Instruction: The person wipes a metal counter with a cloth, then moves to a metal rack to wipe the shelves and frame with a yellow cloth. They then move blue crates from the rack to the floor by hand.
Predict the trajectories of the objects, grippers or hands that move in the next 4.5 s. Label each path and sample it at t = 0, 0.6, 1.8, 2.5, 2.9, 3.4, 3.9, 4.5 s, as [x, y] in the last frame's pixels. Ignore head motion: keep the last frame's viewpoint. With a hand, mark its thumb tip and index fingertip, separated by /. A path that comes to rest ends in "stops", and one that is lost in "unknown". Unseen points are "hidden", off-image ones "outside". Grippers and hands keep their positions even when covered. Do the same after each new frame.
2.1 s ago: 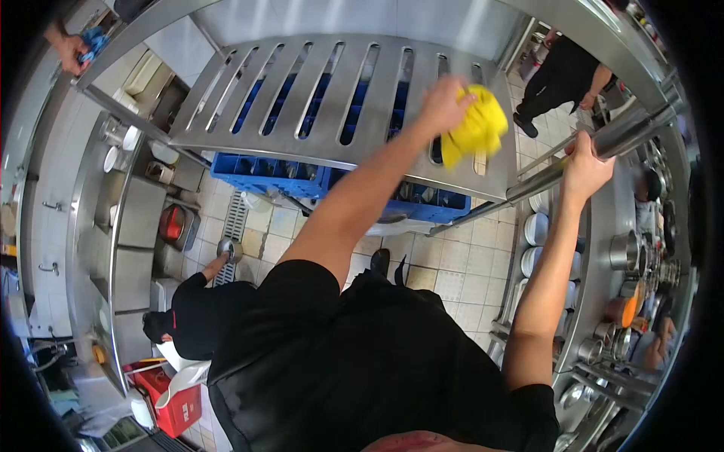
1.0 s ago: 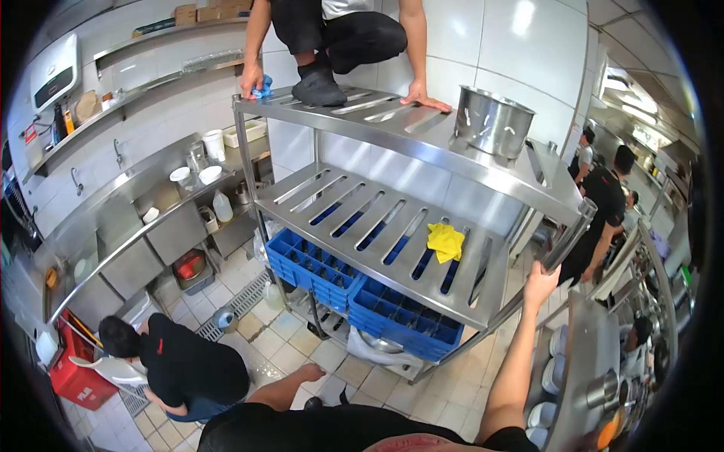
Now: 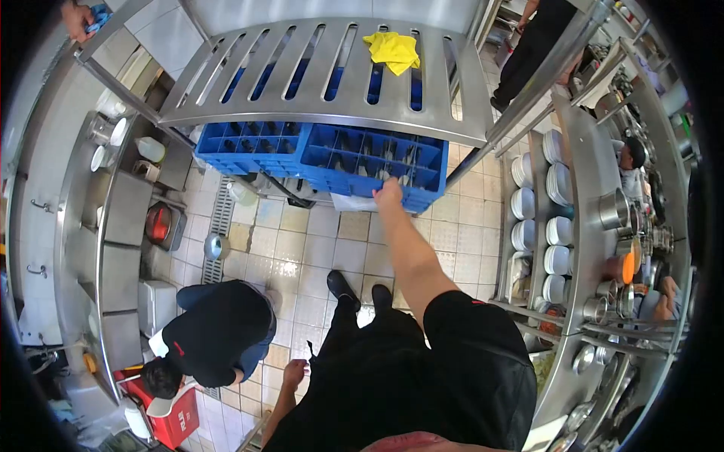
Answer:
blue compartment crate: [373, 162] [367, 209] [366, 214] [376, 157] stops
blue compartment crate: [251, 147] [251, 147] [251, 147] [251, 147] [251, 147] [251, 147] [245, 149] [240, 201]
black long-handled scoop: [299, 200] [299, 200] [299, 200] [299, 200] [299, 200] [284, 200] [299, 209] [365, 275]
left hand: [303, 360]/[307, 360] [306, 381]/[307, 377] [300, 387]/[303, 389] [306, 369]/[309, 372] [287, 319]/[285, 323] [228, 166]/[235, 175] [244, 156]/[240, 165] [228, 249]/[228, 250]
right hand: [393, 175]/[388, 179] [380, 265]/[374, 261] [385, 275]/[378, 276] [404, 188]/[398, 186] [342, 205]/[342, 209] [254, 185]/[279, 184] [310, 232]/[311, 228] [381, 288]/[380, 283]

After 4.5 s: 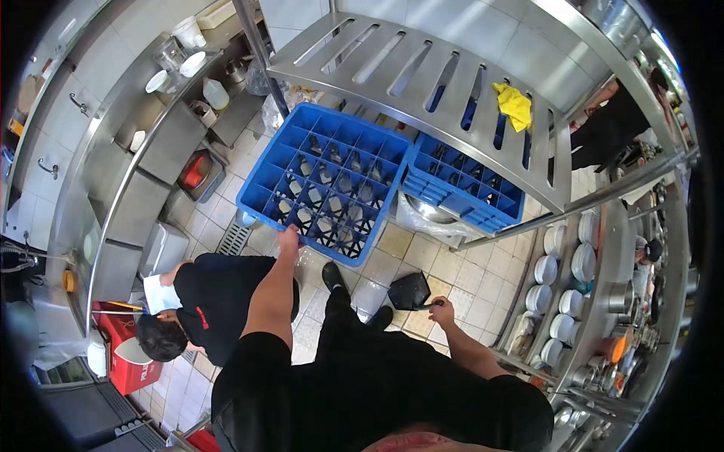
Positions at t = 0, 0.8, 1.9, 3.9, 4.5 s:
yellow cloth: [514, 106] [514, 106] [514, 106] [491, 279] [544, 357]
blue compartment crate: [326, 183] [330, 166] [350, 137] stops
black long-handled scoop: [409, 292] [398, 273] [376, 229] [374, 209] [374, 209]
left hand: [295, 226]/[293, 227] [303, 204]/[303, 208] [263, 251]/[266, 252] [365, 296]/[367, 296] [422, 331]/[424, 337]
right hand: [431, 308]/[431, 303] [421, 302]/[423, 296] [385, 223]/[385, 227] [496, 289]/[496, 281] [550, 351]/[553, 350]

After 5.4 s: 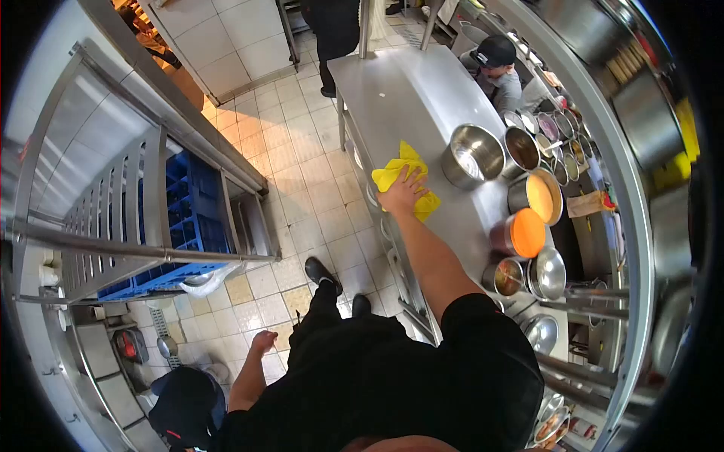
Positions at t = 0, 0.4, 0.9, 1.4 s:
yellow cloth: [405, 181] [390, 140] [363, 96] [350, 82]
left hand: [278, 334]/[276, 340] [270, 269]/[270, 275] [253, 205]/[251, 210] [254, 127]/[255, 132]
right hand: [380, 192]/[410, 166] [359, 141]/[386, 114] [338, 92]/[350, 65] [324, 63]/[331, 51]

